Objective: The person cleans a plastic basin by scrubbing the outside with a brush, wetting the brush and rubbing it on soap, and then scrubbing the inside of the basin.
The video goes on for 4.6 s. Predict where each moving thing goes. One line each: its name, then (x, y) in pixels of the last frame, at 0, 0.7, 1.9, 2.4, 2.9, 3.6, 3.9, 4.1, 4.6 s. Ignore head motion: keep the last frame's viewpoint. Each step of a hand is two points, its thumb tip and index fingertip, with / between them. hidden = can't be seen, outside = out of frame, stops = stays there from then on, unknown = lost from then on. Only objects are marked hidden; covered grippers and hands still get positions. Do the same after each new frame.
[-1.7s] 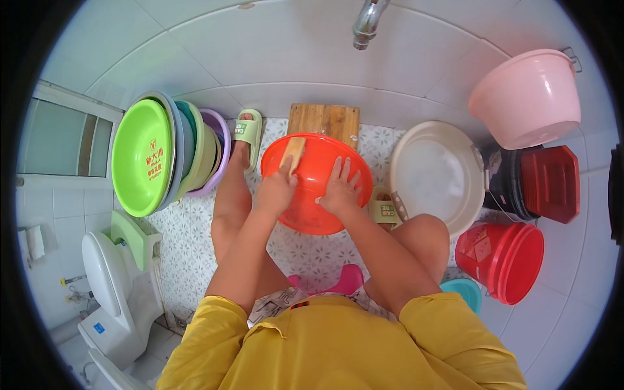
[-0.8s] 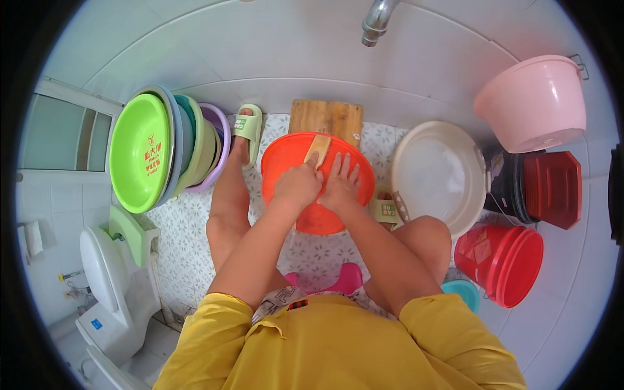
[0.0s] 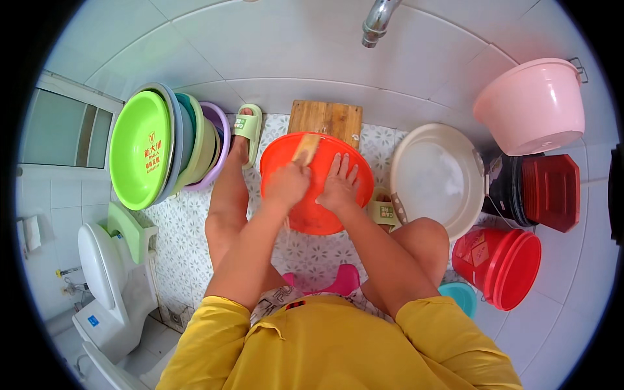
wooden scrub brush: (303, 157) (289, 157) (316, 168) (309, 186) (321, 204) (306, 201) (311, 203) (310, 201) (297, 154)
left hand: (307, 170)/(303, 155) (294, 169)/(290, 153) (319, 193)/(314, 169) (311, 215)/(306, 188) (316, 232)/(313, 202) (308, 226)/(295, 196) (308, 231)/(303, 201) (309, 228)/(304, 200) (305, 177)/(294, 151)

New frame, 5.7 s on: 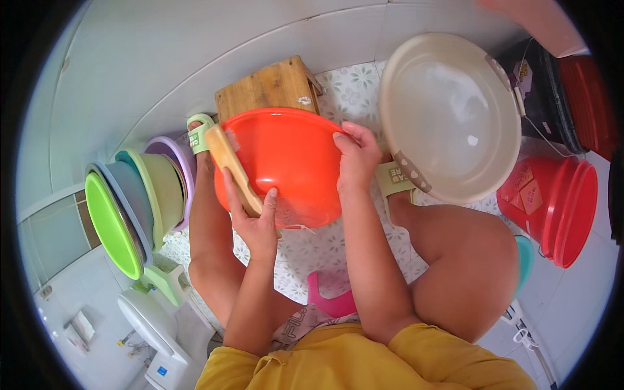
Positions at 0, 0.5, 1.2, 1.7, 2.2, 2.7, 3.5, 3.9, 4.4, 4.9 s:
wooden scrub brush: (234, 171) (229, 175) (232, 172) (337, 145) (404, 118) (416, 121) (281, 169) (294, 163) (273, 157) (309, 147)
left hand: (274, 191)/(230, 168) (273, 191)/(224, 175) (276, 191)/(224, 173) (345, 191)/(326, 143) (394, 167)/(405, 134) (352, 199)/(363, 181) (270, 192)/(256, 169) (285, 212)/(263, 162) (273, 191)/(238, 154) (275, 189)/(240, 154)
right hand: (336, 131)/(347, 122) (297, 144)/(323, 115) (292, 139)/(312, 115) (381, 117)/(374, 116) (411, 99)/(414, 100) (414, 106)/(415, 107) (267, 176)/(281, 156) (280, 169)/(284, 129) (261, 166)/(262, 138) (278, 146)/(292, 147)

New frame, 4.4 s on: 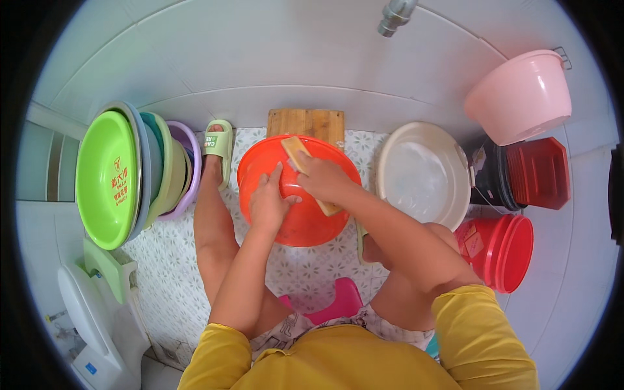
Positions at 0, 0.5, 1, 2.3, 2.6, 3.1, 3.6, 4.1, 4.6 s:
wooden scrub brush: (310, 175) (345, 173) (301, 196) (284, 182) (299, 168) (299, 162) (274, 154) (284, 164) (267, 183)
left hand: (298, 202)/(277, 164) (299, 200)/(279, 165) (291, 182)/(291, 180) (286, 212)/(278, 174) (300, 190)/(302, 159) (295, 184)/(303, 159) (276, 166)/(276, 153) (286, 199)/(272, 154) (278, 208)/(262, 181)
right hand: (302, 177)/(302, 159) (327, 166)/(328, 172) (292, 207)/(307, 172) (310, 209)/(320, 173) (311, 209)/(318, 176) (312, 213)/(320, 174) (309, 215)/(320, 175) (310, 215)/(318, 175) (313, 208)/(321, 171)

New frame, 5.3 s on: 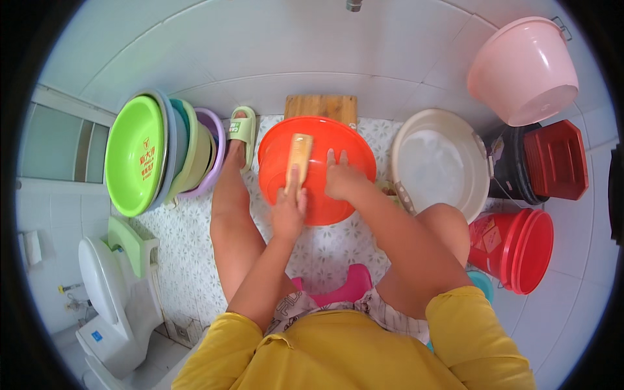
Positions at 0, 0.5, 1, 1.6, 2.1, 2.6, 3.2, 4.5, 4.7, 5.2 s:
wooden scrub brush: (297, 166) (289, 171) (290, 162) (312, 168) (297, 156) (290, 156) (305, 153) (317, 147) (291, 146) (289, 148)
left hand: (304, 192)/(295, 168) (301, 190)/(284, 171) (304, 184)/(286, 163) (311, 190)/(308, 164) (300, 180)/(292, 155) (296, 179)/(284, 153) (307, 172)/(301, 150) (321, 167)/(313, 146) (298, 161)/(286, 144) (296, 160)/(286, 142)
right hand: (331, 185)/(334, 153) (339, 179)/(337, 147) (339, 179)/(337, 146) (342, 197)/(345, 164) (330, 188)/(336, 157) (332, 197)/(337, 164) (331, 198)/(338, 164) (325, 192)/(326, 171) (327, 193)/(330, 172) (319, 201)/(325, 167)

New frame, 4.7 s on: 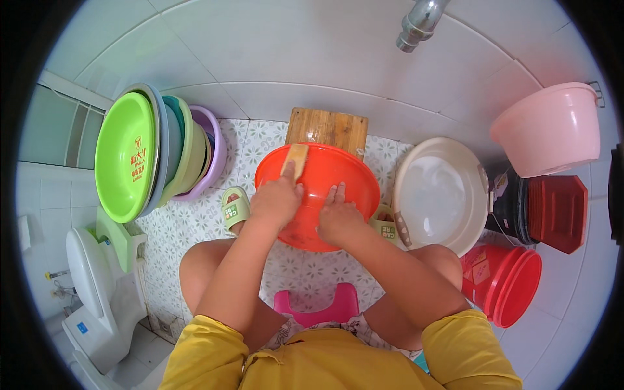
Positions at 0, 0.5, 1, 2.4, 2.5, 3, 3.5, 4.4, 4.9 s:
wooden scrub brush: (293, 169) (290, 171) (277, 173) (314, 189) (312, 187) (315, 191) (285, 187) (308, 180) (325, 208)
left hand: (299, 187)/(287, 164) (297, 185)/(287, 163) (286, 188)/(272, 169) (317, 219)/(306, 187) (317, 219)/(305, 187) (316, 224)/(303, 191) (294, 210)/(277, 184) (310, 211)/(301, 179) (319, 241)/(320, 207)
right hand: (325, 221)/(330, 197) (317, 229)/(326, 193) (322, 223)/(330, 193) (324, 219)/(331, 191) (325, 221)/(330, 191) (327, 219)/(331, 188) (332, 161)/(335, 156) (352, 176)/(358, 161) (329, 233)/(347, 194)

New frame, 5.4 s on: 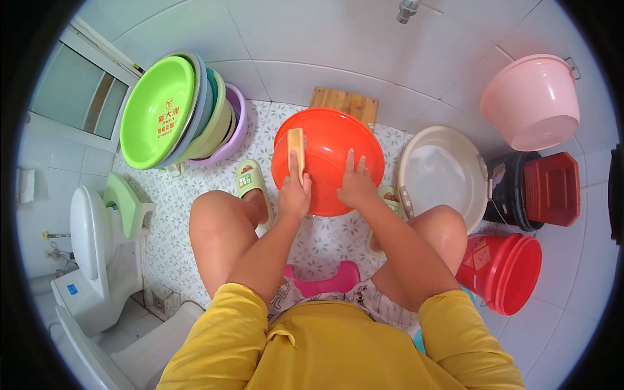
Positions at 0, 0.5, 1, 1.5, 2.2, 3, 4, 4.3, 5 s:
wooden scrub brush: (296, 156) (302, 152) (336, 155) (326, 144) (420, 183) (434, 182) (312, 171) (318, 157) (334, 156)
orange-red plastic basin: (328, 162) (328, 161) (328, 160) (331, 160) (345, 152) (338, 153) (322, 158) stops
left hand: (305, 177)/(289, 153) (309, 170)/(296, 149) (336, 180)/(333, 153) (331, 165)/(305, 142) (353, 183)/(358, 166) (342, 180)/(343, 163) (326, 192)/(316, 175) (318, 178)/(299, 154) (331, 188)/(330, 155)
right hand: (340, 190)/(356, 152) (342, 189)/(355, 150) (339, 188)/(357, 150) (335, 161)/(346, 152) (418, 173)/(417, 174) (432, 182)/(438, 183) (321, 185)/(313, 174) (339, 170)/(344, 141) (340, 182)/(355, 149)

